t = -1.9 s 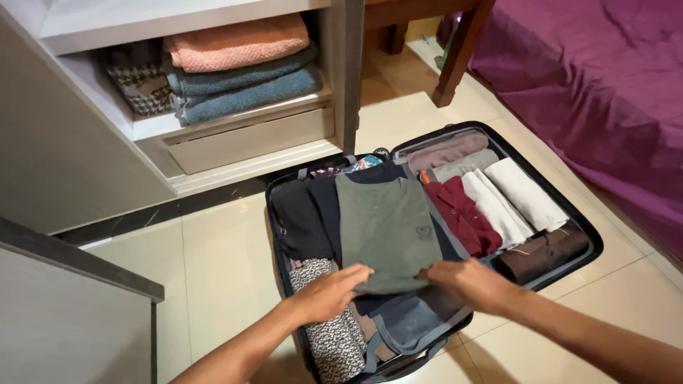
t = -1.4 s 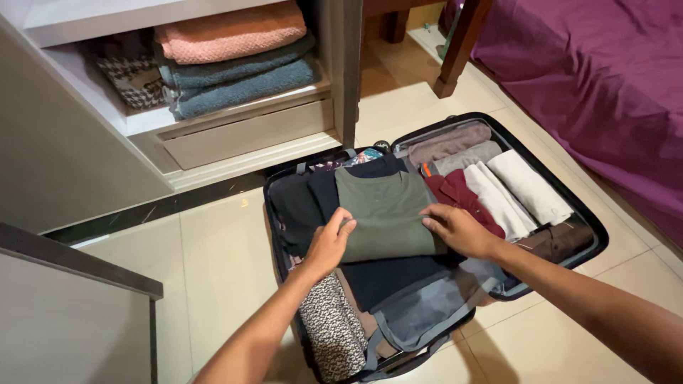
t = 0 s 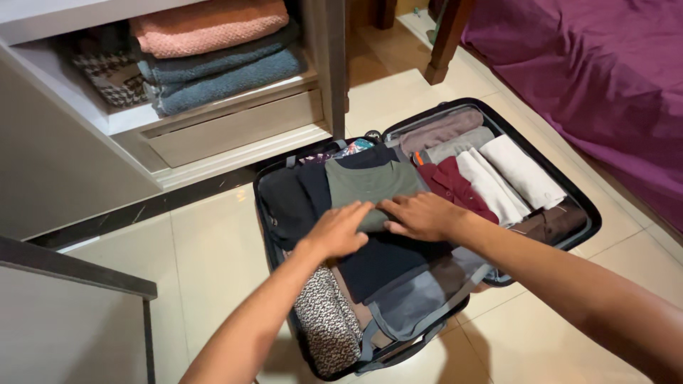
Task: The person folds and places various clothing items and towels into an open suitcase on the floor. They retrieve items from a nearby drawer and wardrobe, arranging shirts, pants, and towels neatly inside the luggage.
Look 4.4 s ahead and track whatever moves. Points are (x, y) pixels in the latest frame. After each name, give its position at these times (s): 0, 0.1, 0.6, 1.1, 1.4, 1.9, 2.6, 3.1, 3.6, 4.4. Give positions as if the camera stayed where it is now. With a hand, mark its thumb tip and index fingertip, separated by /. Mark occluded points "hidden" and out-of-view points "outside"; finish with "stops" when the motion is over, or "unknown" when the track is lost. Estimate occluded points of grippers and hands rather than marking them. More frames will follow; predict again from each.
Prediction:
olive green T-shirt: (372, 198) (374, 196) (371, 188) (365, 196) (383, 192) (454, 178) (495, 171) (498, 175) (503, 180) (505, 189)
left hand: (366, 237)/(372, 204) (365, 224)/(371, 197) (339, 197)/(354, 196) (326, 176)/(362, 164) (363, 170)/(392, 171) (450, 152)/(446, 154) (482, 141)/(485, 146) (511, 170)/(511, 157) (516, 166)/(511, 145) (519, 170)/(512, 162)
right hand: (388, 231)/(385, 204) (389, 232)/(384, 198) (379, 185)/(375, 194) (379, 184)/(388, 180) (384, 208)/(396, 174) (468, 193)/(476, 163) (507, 188)/(515, 166) (494, 204)/(511, 173) (511, 190)/(517, 173) (515, 197)/(530, 165)

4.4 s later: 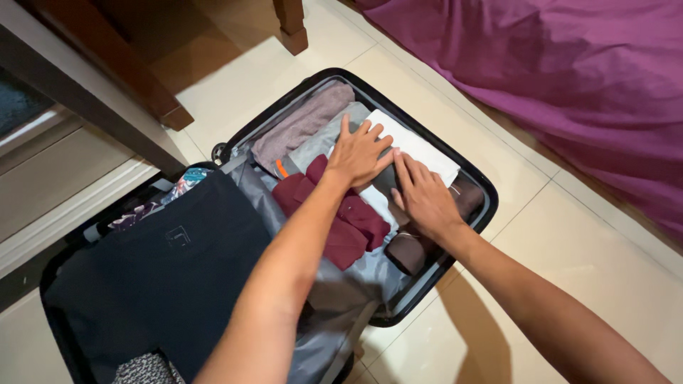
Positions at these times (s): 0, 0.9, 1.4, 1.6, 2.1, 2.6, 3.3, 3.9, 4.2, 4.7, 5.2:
olive green T-shirt: (386, 179) (376, 163) (381, 171) stops
dark navy T-shirt: (192, 283) (192, 283) (216, 289) (211, 288) (211, 282) (206, 268) (223, 252) (202, 257) (207, 248) (211, 256) (214, 268)
left hand: (394, 154)/(387, 143) (295, 147)/(282, 121) (216, 371)/(203, 342) outside/(220, 360) (227, 376)/(217, 366) (215, 364)/(213, 335) (183, 309)/(174, 293) (211, 324)/(183, 295) (201, 296)/(193, 273) (184, 331)/(186, 273) (166, 324)/(163, 296)
right hand: (393, 194)/(398, 152) (374, 215)/(378, 183) (269, 368)/(240, 316) (262, 365)/(235, 336) (261, 341)/(248, 319) (261, 306)/(246, 295) (245, 246)/(254, 226) (226, 305)/(218, 266) (201, 294)/(205, 255) (232, 300)/(220, 255) (195, 286)/(222, 243)

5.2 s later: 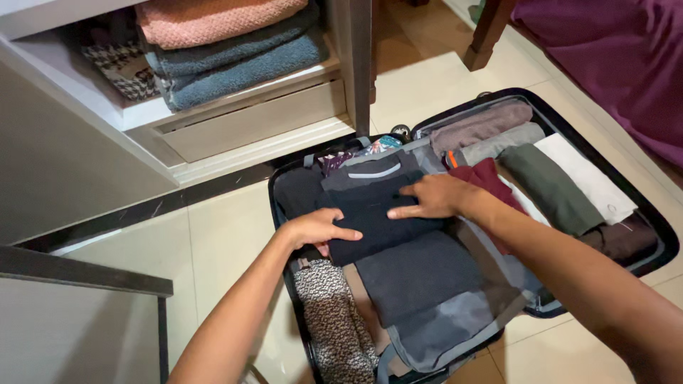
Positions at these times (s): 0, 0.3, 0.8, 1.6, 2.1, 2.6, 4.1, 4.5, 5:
dark navy T-shirt: (379, 217) (378, 211) (375, 200) (462, 162) (534, 187) (522, 195) stops
charcoal gray COLE T-shirt: (411, 267) (411, 267) (411, 267) (411, 267) (411, 267) (411, 267) (403, 238) (399, 241) (378, 222)
left hand: (358, 237)/(341, 221) (376, 251)/(373, 208) (367, 207)/(368, 185) (461, 135)/(418, 134) (526, 148)/(492, 156) (519, 167)/(511, 140) (368, 223)/(327, 221) (369, 206)/(352, 218) (329, 174)/(345, 191)
right hand: (393, 216)/(405, 195) (393, 194)/(407, 196) (395, 228)/(382, 182) (471, 168)/(463, 160) (538, 188)/(536, 170) (520, 211)/(540, 178) (414, 204)/(430, 199) (419, 185)/(416, 190) (404, 165)/(392, 153)

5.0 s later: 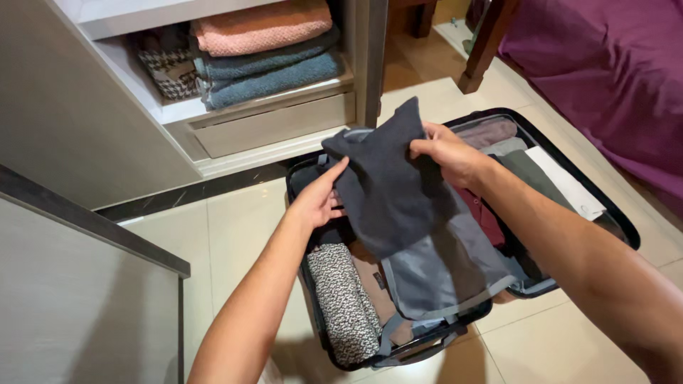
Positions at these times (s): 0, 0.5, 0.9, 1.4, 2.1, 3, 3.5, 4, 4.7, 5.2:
charcoal gray COLE T-shirt: (393, 181) (384, 150) (397, 194) (401, 220) (399, 223) (392, 207) (386, 199) (388, 201) (460, 219) (499, 196)
left hand: (345, 162)/(357, 179) (341, 117)/(353, 116) (367, 189)/(372, 184) (373, 227)/(371, 217) (375, 230)/(357, 223) (386, 209)/(386, 195) (374, 205)/(375, 214) (380, 182)/(370, 177) (462, 178)/(466, 193) (460, 216)/(456, 201)
right hand: (411, 152)/(400, 142) (421, 118)/(416, 108) (442, 171)/(441, 177) (438, 224)/(435, 204) (421, 268)/(412, 228) (405, 242)/(400, 194) (391, 211)/(391, 196) (394, 201)/(406, 169) (466, 209)/(470, 199) (515, 184)/(524, 187)

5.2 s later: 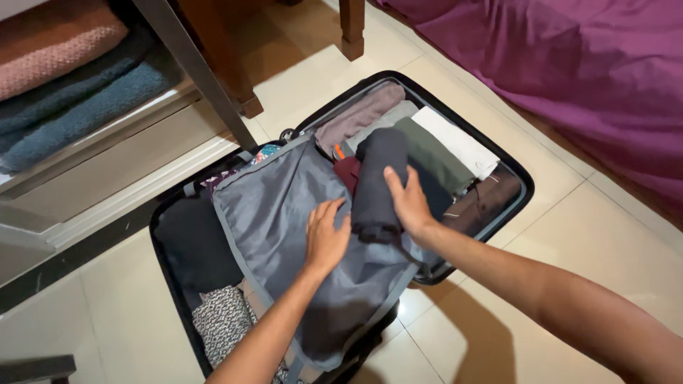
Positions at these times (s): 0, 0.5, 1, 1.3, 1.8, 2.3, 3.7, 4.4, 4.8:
charcoal gray COLE T-shirt: (380, 186) (367, 99) (357, 91) (359, 91) (346, 92) (353, 93) (374, 95) (363, 93) (364, 85)
rolled brown garment: (480, 203) (480, 203) (480, 203) (480, 203) (480, 203) (480, 203) (468, 216) (459, 224) (377, 104)
left hand: (348, 216)/(343, 200) (349, 217)/(342, 199) (350, 211)/(337, 193) (351, 214)/(338, 194) (350, 216)/(339, 195) (354, 219)/(337, 193) (361, 132)/(378, 100) (359, 128)/(367, 95) (356, 112)/(360, 101)
right hand: (390, 169)/(408, 164) (375, 100)/(395, 79) (360, 98)/(378, 79) (361, 99)/(384, 82) (346, 81)/(372, 50) (347, 94)/(373, 77) (471, 211)/(455, 201) (496, 219)/(454, 197) (397, 111)/(389, 75)

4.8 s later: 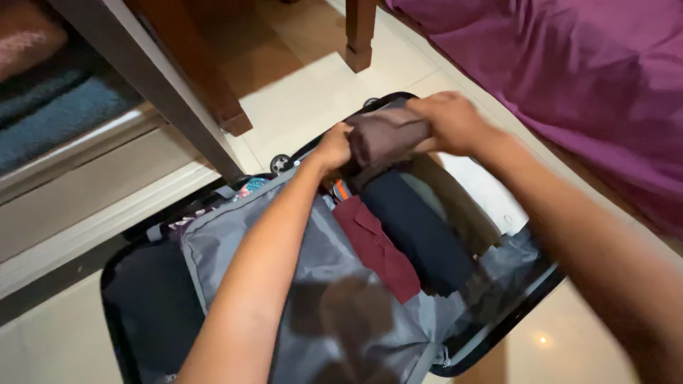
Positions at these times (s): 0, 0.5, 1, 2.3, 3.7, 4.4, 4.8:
rolled brown garment: (390, 137) (387, 155) (391, 154) (393, 164) (384, 160) (384, 160) hidden
left hand: (363, 143)/(369, 129) (393, 175)/(383, 135) (388, 175)/(382, 138) (395, 182)/(393, 145) (407, 325)/(399, 278) outside outside
right hand: (414, 151)/(407, 108) (405, 169)/(388, 134) (407, 159)/(397, 138) (406, 157)/(409, 128) (467, 239)/(480, 250) (29, 165)/outside (8, 105)/outside

